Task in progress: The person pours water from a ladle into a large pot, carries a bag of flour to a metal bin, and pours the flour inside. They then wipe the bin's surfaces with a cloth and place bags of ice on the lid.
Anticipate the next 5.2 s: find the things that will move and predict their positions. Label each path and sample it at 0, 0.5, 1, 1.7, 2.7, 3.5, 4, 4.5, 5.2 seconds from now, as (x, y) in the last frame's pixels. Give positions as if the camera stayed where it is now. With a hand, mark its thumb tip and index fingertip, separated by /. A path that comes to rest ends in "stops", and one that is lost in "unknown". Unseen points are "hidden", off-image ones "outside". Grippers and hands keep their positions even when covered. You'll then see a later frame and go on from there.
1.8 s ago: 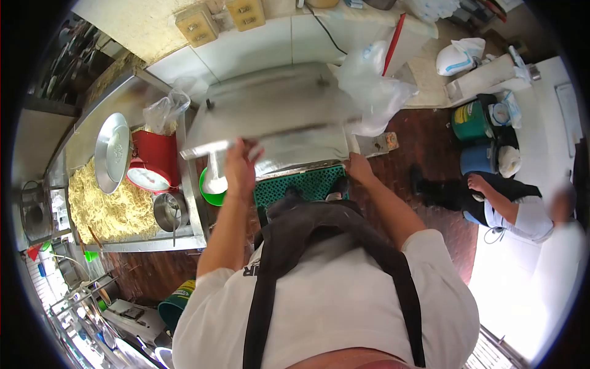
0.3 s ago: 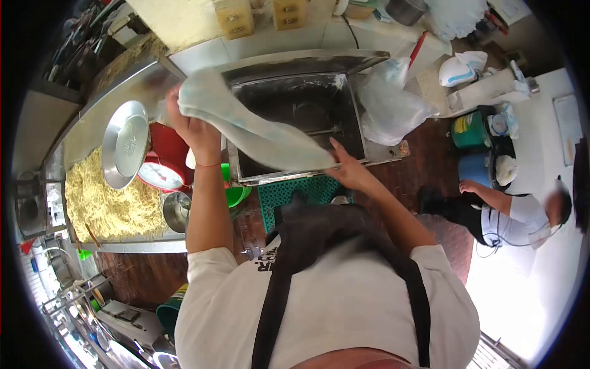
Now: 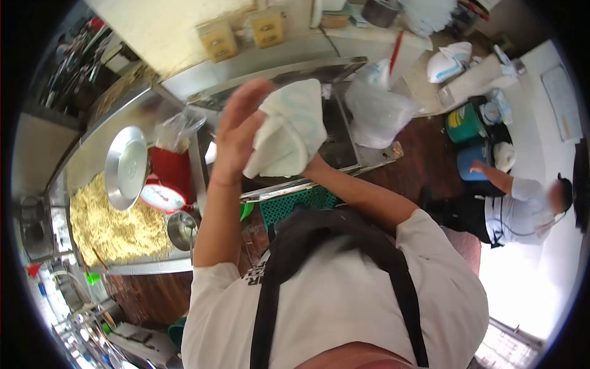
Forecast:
off-white cloth with faded print: (288, 127) (334, 112) (347, 128) (369, 47) hidden hidden hidden hidden hidden
left hand: (260, 111)/(261, 83) (305, 107)/(322, 104) (323, 121)/(315, 110) (349, 70)/(333, 52) (493, 118)/(494, 112) (501, 75)/(497, 66) (468, 56)/(462, 51) (453, 54)/(447, 50) (452, 60)/(449, 59)
right hand: (269, 159)/(271, 124) (314, 107)/(320, 85) (327, 144)/(324, 121) (422, 191)/(421, 178) (492, 124)/(490, 116) (495, 67)/(496, 59) (495, 56)/(492, 49) stops

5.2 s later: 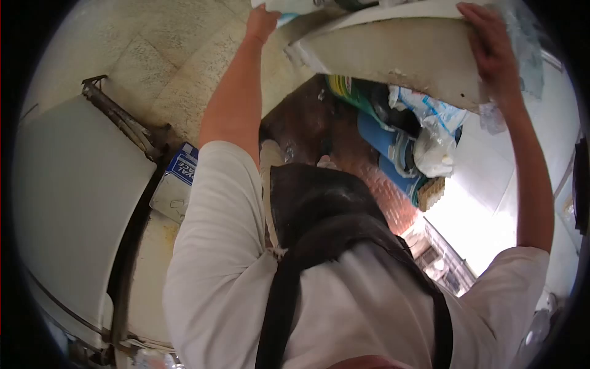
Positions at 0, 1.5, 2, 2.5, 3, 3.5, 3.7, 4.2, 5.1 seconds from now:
white flour sack with blue stripe: (286, 7) (279, 65) (276, 62) (275, 65) (269, 64) (273, 91) (276, 101) (246, 94) (261, 113)
left hand: (278, 13)/(271, 7) (281, 60)/(281, 50) (290, 71)/(283, 39) (296, 52)/(297, 45) (292, 53)/(289, 47) (308, 108)/(308, 99) (277, 99)/(272, 91) (189, 79)/(186, 78) (212, 128)/(209, 123)
right hand: (467, 31)/(462, 12) (332, 82)/(345, 56) (284, 62)/(286, 47) (324, 74)/(337, 58) (303, 68)/(315, 56) (321, 108)/(318, 96) (304, 99)/(300, 83) (307, 84)/(312, 84) (321, 98)/(323, 96)

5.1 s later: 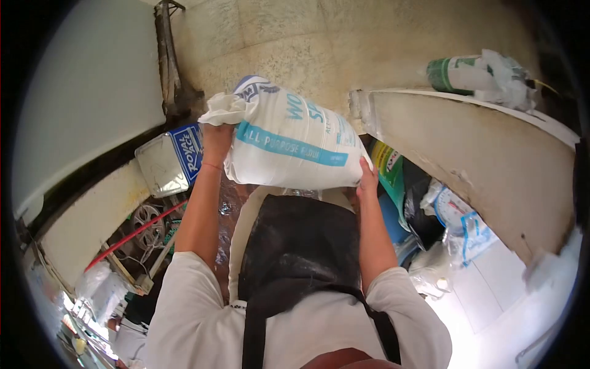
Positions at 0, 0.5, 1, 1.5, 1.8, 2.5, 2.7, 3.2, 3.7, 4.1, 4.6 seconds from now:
white flour sack with blue stripe: (293, 138) (292, 332) (272, 353) (187, 367) (160, 361) (120, 336) (116, 335) (112, 303) (108, 300) (104, 298) (103, 316)
left hand: (233, 117)/(234, 110) (149, 367)/(149, 335) outside/(187, 366) outside outside (100, 336)/(96, 334) (88, 329)/(85, 326) (84, 273)/(83, 270) (85, 265)/(84, 260) (90, 318)/(83, 313) (89, 319)/(82, 314)
right hand: (361, 159)/(363, 159) (431, 350)/(441, 329) (377, 356)/(395, 337) outside/(196, 363) (146, 351)/(141, 341) (112, 327)/(111, 319) (124, 340)/(126, 336) (135, 329)/(140, 325) (125, 332)/(127, 328) (126, 326)/(129, 324) (126, 326)/(130, 322)

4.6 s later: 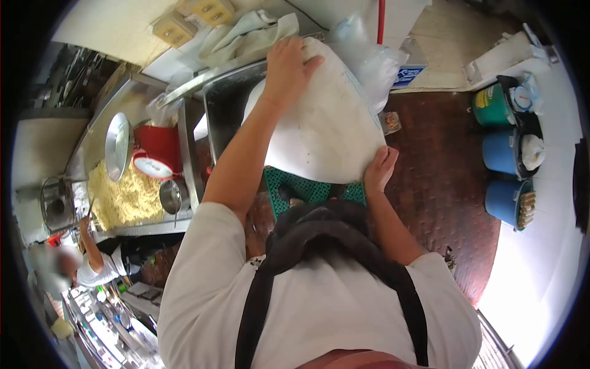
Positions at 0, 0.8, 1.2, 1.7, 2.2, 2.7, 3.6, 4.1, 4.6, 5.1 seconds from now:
white flour sack with blue stripe: (318, 115) (288, 121) (225, 95) (204, 101) (239, 117) (254, 108) (223, 82) (251, 77) (243, 80) (246, 107)
left hand: (323, 60)/(303, 46) (275, 61)/(267, 67) (186, 25)/(188, 27) (149, 35)/(154, 37) (196, 87)/(196, 82) (264, 145)/(258, 101) (240, 86)/(242, 64) (224, 87)/(227, 61) (215, 77)/(215, 55) (213, 105)/(226, 100)
right hand: (383, 146)/(384, 148) (369, 151)/(373, 151) (325, 113)/(346, 104) (309, 103)/(328, 88) (338, 104)/(346, 100) (262, 111)/(262, 100) (240, 100)/(257, 63) (291, 109)/(286, 91) (284, 139)/(292, 110) (275, 90)/(281, 75)

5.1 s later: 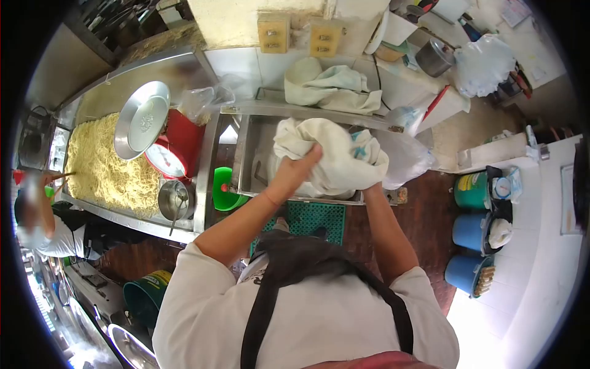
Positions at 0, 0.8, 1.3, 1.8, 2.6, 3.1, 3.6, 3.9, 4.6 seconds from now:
hinged steel bin lid: (309, 110) (309, 110) (309, 110) (309, 110) (314, 118) (306, 153) (301, 152) (304, 150) (303, 148)
off-white cloth with faded print: (330, 88) (330, 88) (330, 88) (330, 88) (330, 88) (330, 88) (330, 88) (330, 88) (312, 153)
white flour sack with blue stripe: (330, 157) (311, 144) (313, 164) (329, 157) (394, 196) (396, 196) (397, 198) (395, 197) (344, 170)
left hand: (318, 146)/(320, 144) (317, 138)/(317, 138) (300, 141)/(305, 140) (326, 152)/(323, 145) (291, 119)/(296, 124) (282, 184)/(292, 187) (286, 192)/(293, 198) (295, 198)/(294, 208) (319, 141)/(322, 134)
right hand: (354, 151)/(359, 138) (350, 171)/(341, 172) (328, 162)/(321, 155) (317, 172)/(340, 140) (387, 199)/(404, 186) (389, 200)/(405, 187) (393, 202)/(408, 188) (390, 202)/(404, 187) (344, 182)/(342, 160)

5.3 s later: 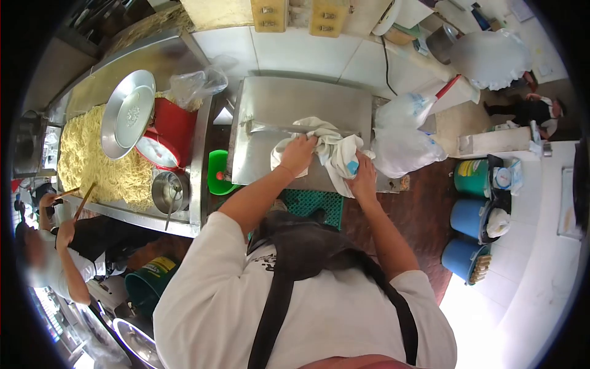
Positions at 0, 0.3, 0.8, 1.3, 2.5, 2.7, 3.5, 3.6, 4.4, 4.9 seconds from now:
off-white cloth with faded print: (304, 143) (299, 152) (303, 149) (297, 155) stops
white flour sack with blue stripe: (345, 161) (344, 162) (346, 160) (351, 164) outside outside hidden hidden hidden hidden
left hand: (312, 156)/(314, 141) (300, 164)/(302, 145) (303, 165)/(304, 141) (318, 214)/(293, 191) outside outside unknown
right hand: (346, 175)/(356, 150) (349, 178)/(356, 152) (347, 176)/(355, 152) (352, 171)/(367, 155) outside/(204, 368) (213, 321)/(213, 319) (215, 318)/(219, 318) (217, 326)/(221, 327) (226, 353)/(221, 346) (246, 367)/(239, 360)

